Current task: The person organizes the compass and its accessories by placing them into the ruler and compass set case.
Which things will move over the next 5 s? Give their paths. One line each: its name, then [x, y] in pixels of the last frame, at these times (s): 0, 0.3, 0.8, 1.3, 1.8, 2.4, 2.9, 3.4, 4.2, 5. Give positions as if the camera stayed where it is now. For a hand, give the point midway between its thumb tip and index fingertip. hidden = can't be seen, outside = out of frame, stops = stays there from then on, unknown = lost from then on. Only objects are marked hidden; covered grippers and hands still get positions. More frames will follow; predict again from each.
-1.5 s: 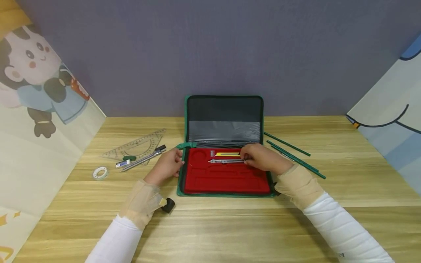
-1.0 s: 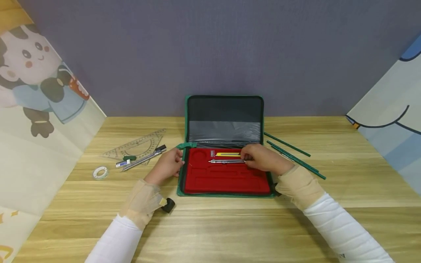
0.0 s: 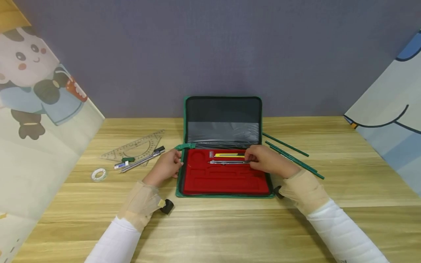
green pencil: [285, 145] [285, 145] [285, 145] [285, 145] [285, 145] [285, 145] [290, 144] [291, 143] [294, 142] [292, 147]
right hand: [250, 163] [257, 161] [284, 151] [298, 148] [300, 147] [298, 150] [298, 150] [301, 151] [305, 150] [300, 153]

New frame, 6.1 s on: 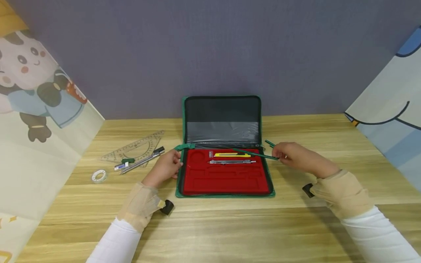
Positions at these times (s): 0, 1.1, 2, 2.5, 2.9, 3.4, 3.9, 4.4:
green pencil: [257, 155] [241, 171] [228, 183] [226, 187] stops
right hand: [280, 159] [262, 173] [247, 186] [245, 188] [242, 189] [242, 190] [242, 188] [256, 177]

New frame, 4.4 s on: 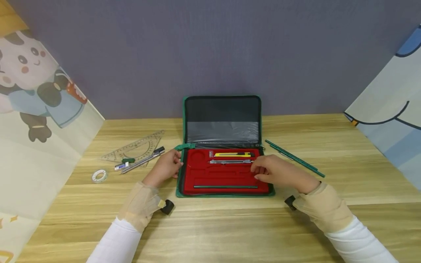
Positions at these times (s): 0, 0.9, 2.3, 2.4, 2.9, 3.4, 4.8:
green pencil: [297, 161] [297, 161] [295, 160] [295, 160] [295, 160] [294, 157] [254, 163]
right hand: [257, 177] [297, 157] [304, 165] [304, 166] [304, 166] [305, 164] [270, 169]

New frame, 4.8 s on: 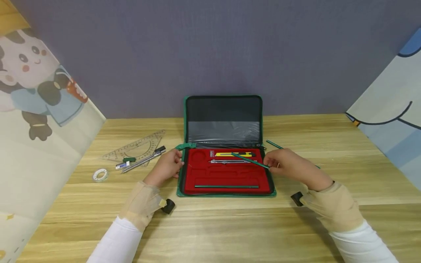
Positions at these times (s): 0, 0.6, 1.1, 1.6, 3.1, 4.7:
green pencil: [255, 163] [241, 171] [232, 178] [228, 182] stops
right hand: [271, 169] [255, 175] [243, 182] [238, 185] [234, 186] [289, 161]

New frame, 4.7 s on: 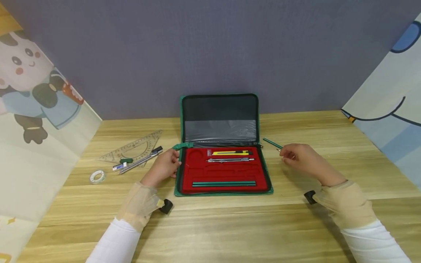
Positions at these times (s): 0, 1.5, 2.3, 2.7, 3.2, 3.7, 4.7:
green pencil: [274, 144] [289, 152] [280, 147] [268, 147] [250, 154] [236, 161] [222, 175]
right hand: [285, 159] [302, 158] [296, 154] [286, 156] [269, 161] [256, 165] [238, 177]

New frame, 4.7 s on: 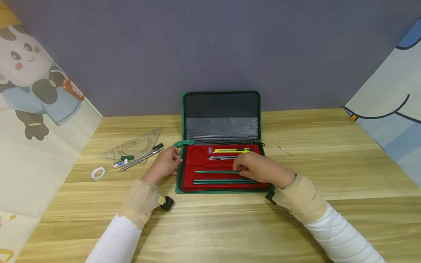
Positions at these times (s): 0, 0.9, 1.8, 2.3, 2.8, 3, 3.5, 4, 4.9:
small metal compass attachment: [285, 151] [285, 151] [285, 151] [285, 151] [285, 151] [285, 151] [284, 152] [283, 154] [260, 162]
right hand: [239, 175] [238, 179] [248, 170] [282, 152] [293, 154] [292, 155] [292, 157] [291, 160] [269, 165]

